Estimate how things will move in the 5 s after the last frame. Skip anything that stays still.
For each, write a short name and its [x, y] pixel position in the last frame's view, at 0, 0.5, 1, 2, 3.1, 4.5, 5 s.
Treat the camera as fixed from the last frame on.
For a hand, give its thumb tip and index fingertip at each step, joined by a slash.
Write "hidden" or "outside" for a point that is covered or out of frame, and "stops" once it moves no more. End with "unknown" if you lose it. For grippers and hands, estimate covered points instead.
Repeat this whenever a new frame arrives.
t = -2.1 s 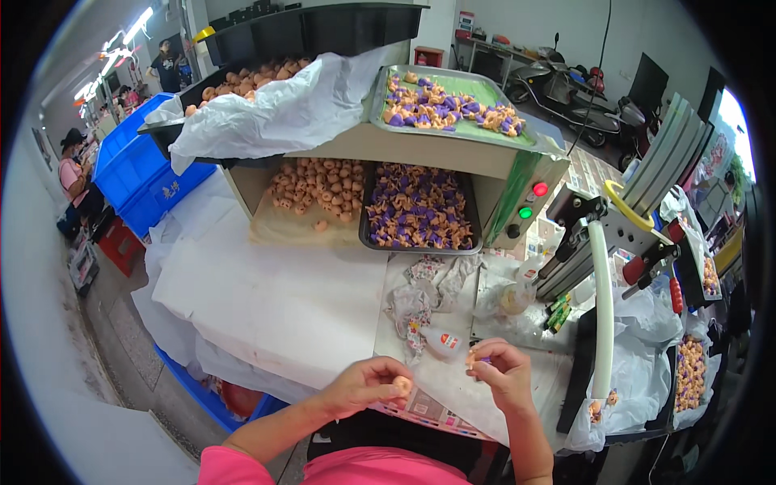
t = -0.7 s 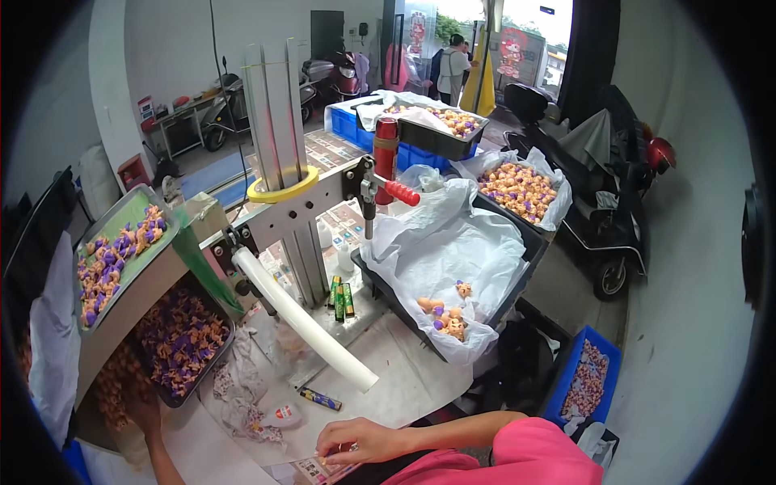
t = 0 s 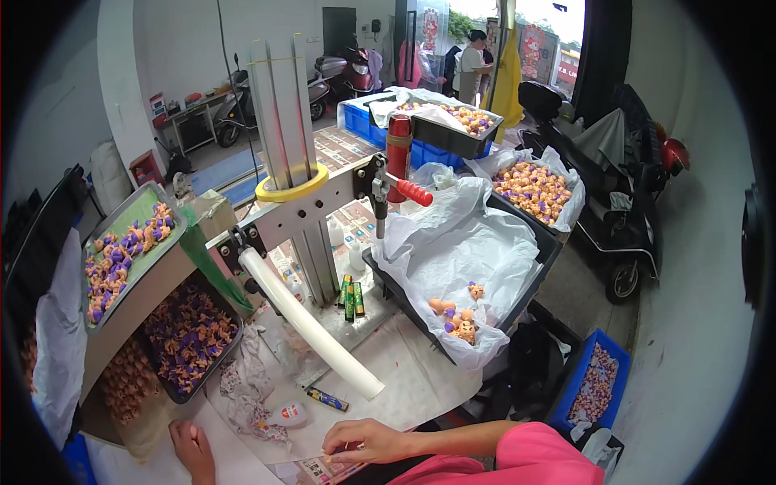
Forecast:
white glue bottle with yellow nozzle: [289, 415] [289, 415] [289, 415] [271, 415] [321, 440] [314, 447] [308, 455]
purple and peach doll body: hidden [326, 423] [342, 381] [314, 396] stops
left hand: [197, 433]/[189, 425] [196, 448]/[190, 432] [189, 446]/[183, 433] [241, 477]/[239, 460] [246, 477]/[248, 459] stops
right hand: [337, 460]/[328, 453] [328, 435]/[321, 427] [335, 396]/[331, 388] [260, 436]/[250, 426] [277, 473]/[278, 453] [277, 470]/[280, 454] [276, 476]/[279, 461]

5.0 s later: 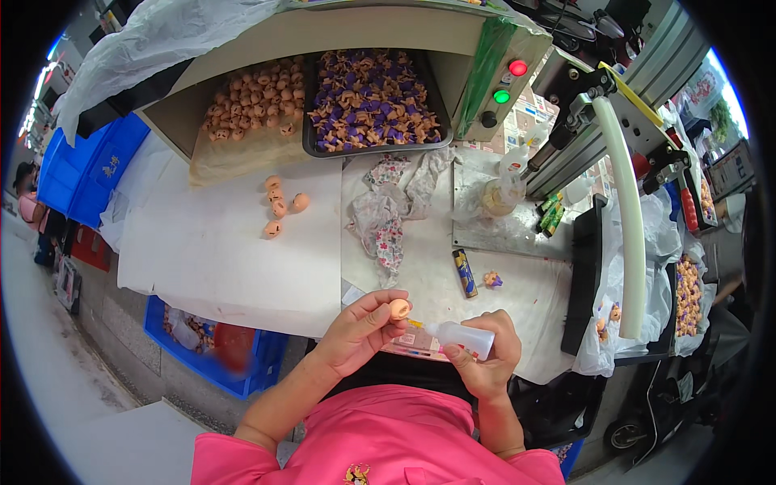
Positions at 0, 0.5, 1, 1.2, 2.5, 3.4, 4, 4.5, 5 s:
white glue bottle with yellow nozzle: [464, 338] [469, 336] [470, 322] [437, 286] [423, 264] stops
white press lever handle: [629, 209] [629, 209] [629, 209] [629, 209] [629, 209] [629, 209] [629, 209] [582, 29] [577, 37]
peach doll head: [399, 309] [398, 310] [392, 310] [392, 315] [442, 320] [432, 322] [438, 301] [443, 329] [445, 316]
purple and peach doll body: [492, 280] [492, 280] [492, 280] [492, 280] [448, 321] [441, 319] [436, 288] [432, 304] [426, 291]
left hand: [384, 307]/[403, 294] [385, 309]/[403, 296] [375, 300]/[400, 297] [372, 304]/[401, 301] [437, 325]/[445, 308] [431, 325]/[432, 312] [427, 306]/[432, 294] [424, 328]/[430, 315] [425, 313]/[432, 296]
right hand: [444, 346]/[466, 331] [449, 342]/[470, 329] [451, 326]/[472, 314] [430, 292]/[449, 279] [461, 326]/[463, 311] [448, 326]/[449, 310] [530, 263]/[539, 241] [681, 67]/[668, 49] [527, 218]/[539, 205]

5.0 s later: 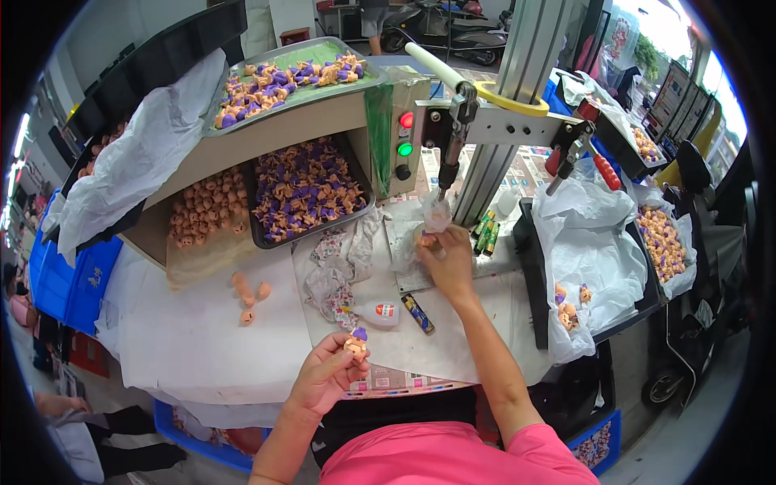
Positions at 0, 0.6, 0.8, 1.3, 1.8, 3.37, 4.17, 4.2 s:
white glue bottle with yellow nozzle: [380, 314] [380, 314] [380, 314] [380, 314] [380, 314] [397, 322] [434, 337] [433, 339]
white press lever handle: [435, 65] [435, 65] [435, 65] [435, 65] [518, 49] [502, 211] stops
peach doll head: [355, 349] [405, 244] [422, 238] [431, 239] [425, 233] stops
purple and peach doll body: [360, 335] [409, 232] [427, 226] hidden hidden hidden hidden hidden
small purple and peach doll: [428, 241] [582, 296] hidden hidden hidden hidden hidden hidden
peach doll head: [247, 318] [247, 318] [247, 318] [247, 318] [247, 318] [285, 338] [366, 343] [366, 342]
peach doll head: [247, 298] [247, 298] [247, 298] [247, 298] [247, 298] [285, 358] [355, 369] [355, 369]
left hand: [345, 351]/[350, 338] [417, 249]/[416, 242] [444, 237]/[440, 228] [457, 236]/[450, 230] [452, 242]/[443, 222] [246, 321]/[258, 324] [343, 331]/[357, 320] [343, 333]/[357, 321]
right hand: [424, 251]/[431, 236] [584, 294]/[593, 281] [568, 288]/[574, 275] [537, 244]/[538, 230] [552, 22]/[538, 16] [362, 335]/[367, 316] [405, 340]/[417, 323] [404, 342]/[417, 324]

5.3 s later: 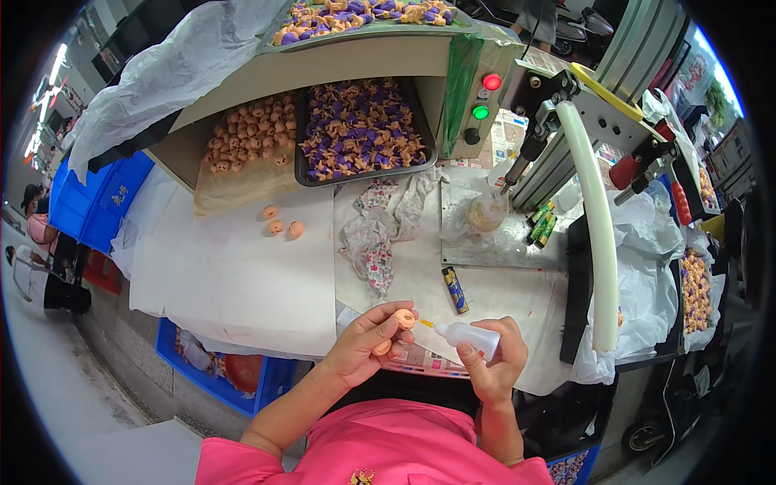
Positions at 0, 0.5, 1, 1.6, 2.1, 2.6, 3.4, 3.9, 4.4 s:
white glue bottle with yellow nozzle: [473, 339] [474, 343] [470, 345] [469, 341] [421, 285] [416, 278] stops
peach doll head: [404, 319] [403, 316] [402, 316] [401, 316] [355, 321] [258, 321] [182, 295] [274, 314] [320, 339]
peach doll head: [382, 347] [380, 346] [379, 346] [380, 346] [331, 354] [222, 352] [144, 321] hidden hidden
purple and peach doll body: hidden hidden hidden hidden hidden [336, 139] [261, 163] [304, 312] [346, 334]
left hand: [393, 321]/[409, 305] [395, 321]/[408, 300] [394, 323]/[407, 302] [393, 322]/[407, 302] [344, 313]/[373, 309] [265, 314]/[299, 312] [205, 298]/[229, 287] [295, 323]/[309, 304] [334, 341]/[343, 333]
right hand: [458, 345]/[476, 330] [458, 345]/[476, 332] [455, 346]/[471, 333] [457, 344]/[475, 331] [401, 294]/[418, 279] [337, 167]/[339, 145] [265, 167]/[267, 155] [311, 321]/[301, 301] [354, 338]/[343, 320]

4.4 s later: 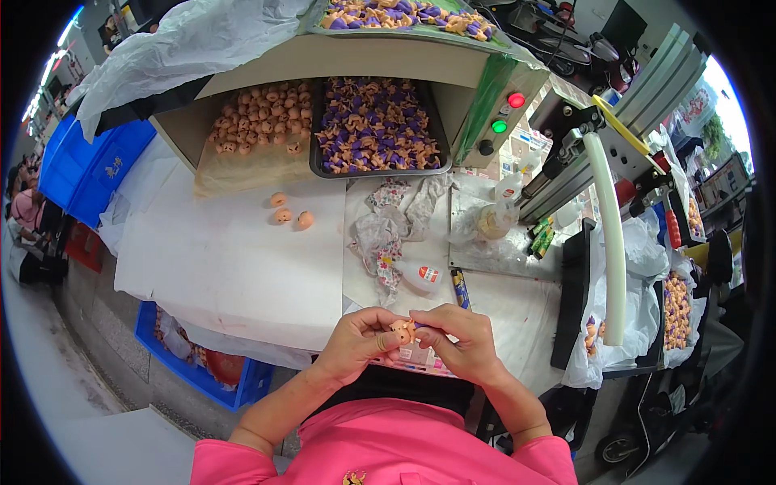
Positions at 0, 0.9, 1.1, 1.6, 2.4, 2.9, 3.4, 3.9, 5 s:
white glue bottle with yellow nozzle: [421, 275] [421, 275] [421, 275] [421, 275] [421, 275] [421, 275] [421, 275] [421, 275] [480, 331]
white press lever handle: [612, 233] [666, 108] [602, 52] [577, 70] [577, 70] [591, 77] [653, 240] [608, 234] [608, 234]
peach doll head: [401, 332] [402, 321] [408, 328] [398, 304] [509, 230] [514, 235] [508, 228] [498, 223] [498, 223]
peach doll head: hidden hidden hidden [404, 340] hidden hidden hidden [445, 269] [426, 315]
purple and peach doll body: [416, 327] [435, 305] [443, 317] [428, 291] [537, 225] hidden hidden hidden hidden
left hand: [401, 335]/[403, 327] [423, 318]/[423, 312] [431, 330]/[435, 320] [427, 307]/[437, 294] [552, 234]/[542, 227] [562, 247]/[552, 240] [547, 244]/[544, 217] [444, 268]/[454, 250] [415, 317]/[431, 307]
right hand: [422, 332]/[415, 314] [675, 118]/[677, 91] [659, 78]/[647, 60] [525, 231]/[534, 216] [638, 303]/[641, 294] [674, 125]/[677, 108] [738, 246]/[720, 251] [507, 279]/[514, 255] [487, 335]/[503, 319]

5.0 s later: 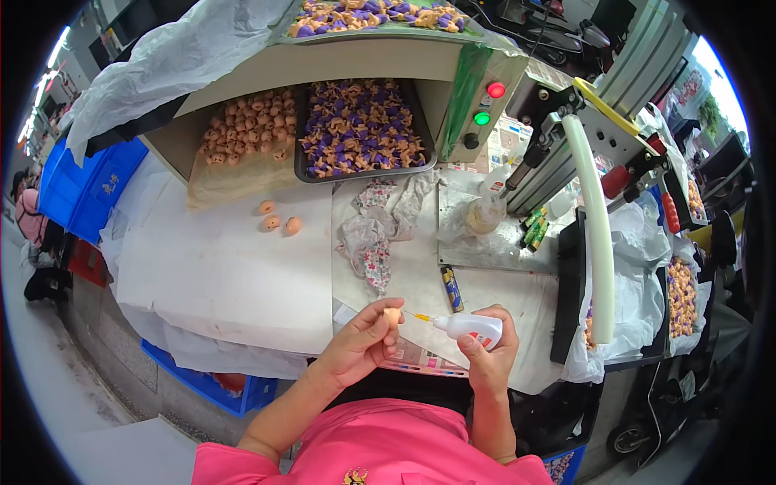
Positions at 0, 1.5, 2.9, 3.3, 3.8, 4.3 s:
white glue bottle with yellow nozzle: [473, 329] [469, 346] [467, 336] [403, 287] [408, 278] [408, 278]
peach doll head: [392, 316] [401, 315] [385, 315] [340, 322] [320, 331] [387, 364]
left hand: [379, 319]/[399, 308] [396, 322]/[401, 302] [377, 322]/[383, 302] [325, 322]/[342, 308] [302, 333]/[320, 316] [372, 368]/[392, 355]
right hand: [456, 337]/[475, 320] [450, 344]/[470, 332] [440, 338]/[459, 328] [376, 296]/[390, 278] [375, 153]/[374, 141] [452, 169]/[463, 165]

